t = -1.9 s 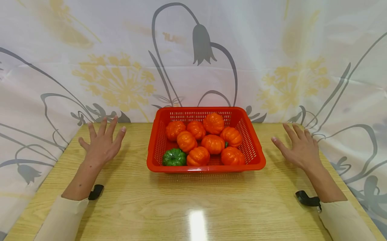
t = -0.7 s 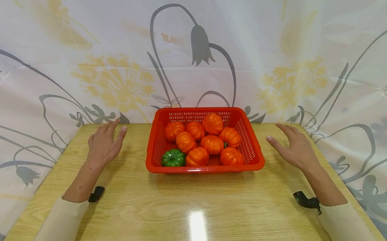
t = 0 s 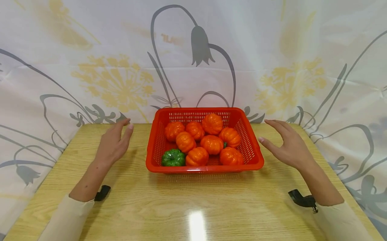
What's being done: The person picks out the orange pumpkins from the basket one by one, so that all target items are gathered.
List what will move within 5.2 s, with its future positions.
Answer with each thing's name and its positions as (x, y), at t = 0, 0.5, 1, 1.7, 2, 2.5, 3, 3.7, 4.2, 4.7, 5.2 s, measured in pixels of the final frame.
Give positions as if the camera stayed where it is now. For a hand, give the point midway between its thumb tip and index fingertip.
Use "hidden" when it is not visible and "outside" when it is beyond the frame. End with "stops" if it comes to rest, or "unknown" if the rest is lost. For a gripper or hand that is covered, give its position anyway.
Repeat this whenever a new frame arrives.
orange pumpkin: (230, 138) (230, 138) (230, 138) (230, 138) (230, 138) (230, 138) (230, 137) (231, 135) (235, 130) (242, 123) (250, 117)
left hand: (133, 123) (141, 120) (153, 120) (160, 116) stops
right hand: (263, 130) (254, 127) (243, 127) (232, 131) (230, 134) (232, 136) (231, 136) (232, 135) (237, 131) (245, 123) (255, 119)

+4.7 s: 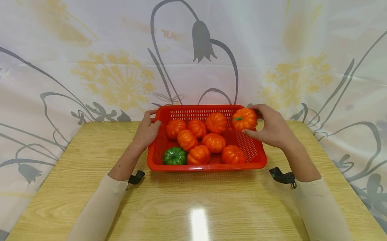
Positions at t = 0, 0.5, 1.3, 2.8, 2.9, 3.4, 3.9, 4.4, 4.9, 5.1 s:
orange pumpkin: (244, 120) (253, 115) (264, 117) (259, 126) stops
right hand: (248, 121) (258, 117) (267, 116) (264, 125) (265, 124) (266, 118) (253, 122) (232, 147) (230, 152) (230, 153)

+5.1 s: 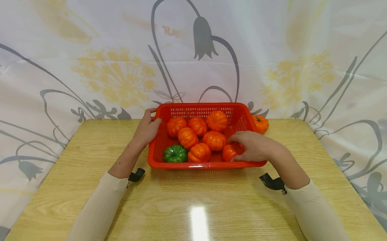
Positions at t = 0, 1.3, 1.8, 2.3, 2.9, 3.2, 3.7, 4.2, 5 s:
orange pumpkin: (233, 153) (236, 145) (240, 137) (245, 130) (255, 123) (262, 118) (271, 114) (276, 115) (283, 118)
right hand: (231, 152) (233, 144) (239, 135) (245, 132) (253, 124) (261, 119) (270, 115) (277, 113) (284, 116)

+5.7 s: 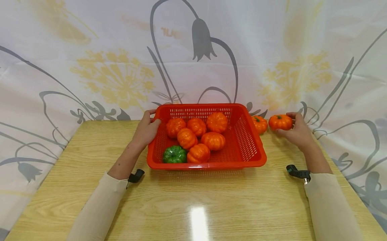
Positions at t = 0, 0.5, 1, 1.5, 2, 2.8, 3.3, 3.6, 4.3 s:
right hand: (283, 121) (282, 124) (280, 124) (280, 114) (260, 114) (230, 129) (215, 140) (212, 143) (215, 145)

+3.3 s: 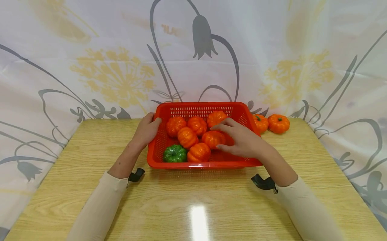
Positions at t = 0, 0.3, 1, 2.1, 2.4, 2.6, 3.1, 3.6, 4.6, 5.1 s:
orange pumpkin: (213, 140) (213, 140) (217, 143) (223, 141) (227, 138) (231, 134) (243, 124) (265, 113) (291, 112) (300, 113)
right hand: (216, 139) (213, 143) (215, 144) (221, 142) (226, 139) (230, 134) (243, 124) (265, 114) (292, 111) (300, 112)

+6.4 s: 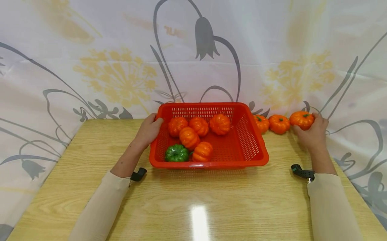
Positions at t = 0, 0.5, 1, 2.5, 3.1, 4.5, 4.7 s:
right hand: (305, 119) (303, 124) (303, 122) (256, 111) (223, 128) (206, 150) (206, 151)

